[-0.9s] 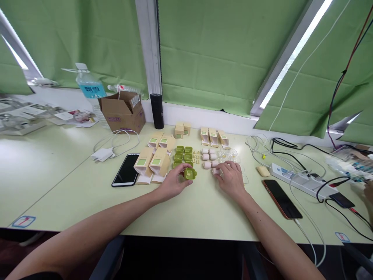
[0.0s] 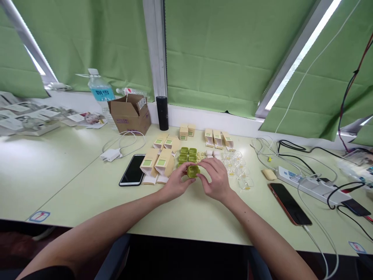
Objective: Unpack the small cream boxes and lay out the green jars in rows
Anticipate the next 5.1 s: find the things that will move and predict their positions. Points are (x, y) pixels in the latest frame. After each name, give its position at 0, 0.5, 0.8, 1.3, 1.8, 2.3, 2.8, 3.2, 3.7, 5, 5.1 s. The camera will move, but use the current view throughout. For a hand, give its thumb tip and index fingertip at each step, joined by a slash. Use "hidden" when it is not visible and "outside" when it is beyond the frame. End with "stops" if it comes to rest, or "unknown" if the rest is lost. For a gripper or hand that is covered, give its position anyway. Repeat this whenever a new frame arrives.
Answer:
green square jar: (194, 171) (195, 172) (197, 171) (197, 173) (197, 173) (197, 172) (196, 173) (195, 172) (193, 177) (195, 182) (195, 181)
left hand: (196, 178)/(196, 165) (197, 181)/(198, 162) (192, 168)/(195, 168) (195, 174)/(190, 173) (196, 174)/(190, 175) (195, 172)/(192, 171) (191, 173)/(188, 170) (195, 181)/(197, 164) (197, 183)/(197, 171) (190, 187)/(192, 186) (189, 185)/(190, 187)
right hand: (200, 173)/(196, 166) (198, 180)/(195, 165) (200, 179)/(198, 164) (198, 180)/(197, 166) (197, 179)/(197, 167) (198, 178)/(198, 166) (196, 180)/(195, 167) (198, 179)/(196, 170) (200, 177)/(195, 175) (205, 168)/(204, 172) (205, 169)/(204, 172)

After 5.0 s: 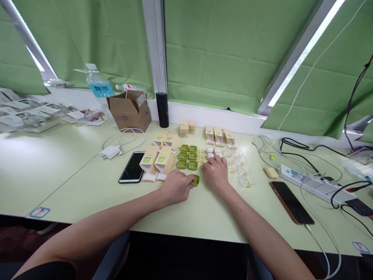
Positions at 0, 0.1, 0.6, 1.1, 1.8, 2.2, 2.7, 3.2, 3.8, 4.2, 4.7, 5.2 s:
small cream box with green label: (184, 128) (184, 128) (184, 128) (184, 128) (184, 128) (184, 128) (184, 128) (184, 127) (191, 122) (195, 156) (193, 179) (192, 178)
left hand: (191, 184)/(193, 184) (190, 183)/(191, 185) (189, 180)/(190, 183) (190, 179)/(190, 182) (191, 180)/(189, 181) (189, 173)/(187, 178) (182, 145)/(184, 138) (194, 138)/(190, 130) (194, 131)/(195, 126) (190, 159)/(185, 140) (192, 168)/(193, 164) (187, 166)/(190, 163)
right hand: (206, 166)/(205, 169) (206, 166)/(205, 170) (207, 166)/(206, 170) (207, 166)/(206, 170) (208, 163)/(206, 167) (196, 187)/(198, 190) (182, 211)/(190, 209) (182, 211)/(190, 209) (182, 209)/(190, 207) (200, 192)/(196, 190) (202, 181)/(200, 167) (201, 180)/(202, 168)

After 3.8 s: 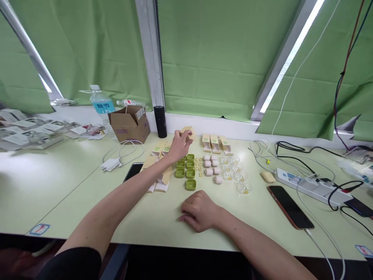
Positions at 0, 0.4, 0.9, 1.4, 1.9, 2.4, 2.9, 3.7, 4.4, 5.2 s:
small cream box with green label: (186, 132) (190, 165) (189, 187) (190, 186) (193, 182) (194, 181) (193, 181) (192, 178) (194, 179) (189, 178)
left hand: (190, 140)/(191, 135) (186, 167)/(181, 150) (188, 176)/(190, 173) (183, 174)/(187, 171) (195, 189)/(194, 172) (190, 186)/(196, 174) (189, 186)/(198, 174) (190, 188)/(201, 177) (191, 187)/(195, 180) (190, 184)/(192, 167)
right hand: (181, 219)/(189, 217) (197, 200)/(193, 198) (199, 189)/(196, 175) (198, 188)/(198, 175) (196, 184)/(200, 172) (198, 186)/(198, 172) (198, 186)/(197, 170) (198, 190)/(197, 170) (217, 169)/(217, 165) (205, 177)/(202, 179)

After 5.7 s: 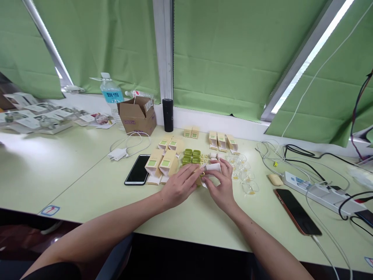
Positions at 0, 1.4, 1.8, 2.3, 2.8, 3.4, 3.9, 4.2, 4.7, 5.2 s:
small cream box with green label: (196, 174) (189, 157) (199, 169) (201, 170) (205, 165) (204, 166) (204, 168) (203, 169) (205, 167) (205, 166)
left hand: (194, 181)/(205, 169) (180, 156)/(189, 155) (187, 163)/(195, 157) (188, 163)/(193, 162) (196, 179)/(195, 163) (196, 179)/(195, 163) (196, 180)/(194, 163) (194, 184)/(195, 164) (197, 181)/(196, 164) (198, 181)/(197, 166)
right hand: (204, 176)/(203, 176) (214, 182)/(213, 185) (208, 172)/(211, 160) (207, 177)/(209, 160) (208, 173)/(210, 160) (205, 173)/(208, 163) (202, 179)/(205, 165) (203, 178)/(205, 165) (206, 174)/(206, 165) (208, 172)/(207, 165)

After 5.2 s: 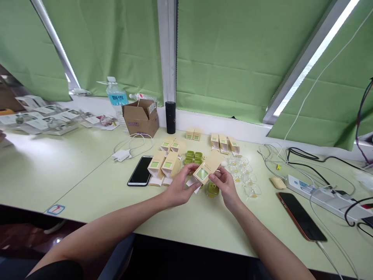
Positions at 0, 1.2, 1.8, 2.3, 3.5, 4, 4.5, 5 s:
small cream box with green label: (207, 168) (205, 168) (207, 166) (208, 163) (207, 140) stops
green square jar: (213, 189) (213, 189) (213, 189) (213, 189) (213, 189) (213, 189) (213, 188) (207, 184)
left hand: (200, 183)/(199, 168) (200, 182)/(198, 168) (200, 181)/(200, 168) (201, 174)/(194, 181) (205, 137)/(202, 139) (200, 171)/(204, 169) (196, 181)/(201, 180) (204, 187)/(206, 182)
right hand: (210, 174)/(209, 167) (208, 175)/(209, 168) (211, 171)/(217, 165) (213, 169)/(219, 166) (219, 168)/(217, 169) (216, 171)/(215, 173) (208, 198)/(208, 180) (203, 193)/(207, 179)

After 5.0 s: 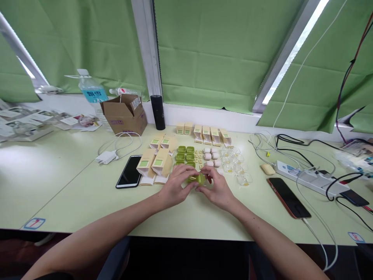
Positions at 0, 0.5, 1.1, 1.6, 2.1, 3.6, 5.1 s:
green square jar: (199, 179) (195, 177) (188, 169) (189, 169) (187, 168) (188, 173) (191, 172)
clear plastic lid: (202, 180) (199, 178) (218, 173) (235, 178) hidden (230, 181) (230, 181)
left hand: (197, 182)/(199, 176) (194, 172)/(189, 176) (187, 163)/(182, 166) (188, 164)/(183, 167) (187, 164)/(182, 167) (193, 177)/(197, 166) (195, 178)/(196, 166)
right hand: (197, 188)/(200, 173) (195, 185)/(198, 173) (218, 180)/(214, 167) (236, 183)/(231, 173) (203, 172)/(199, 166) (194, 179)/(191, 166) (199, 176)/(196, 165)

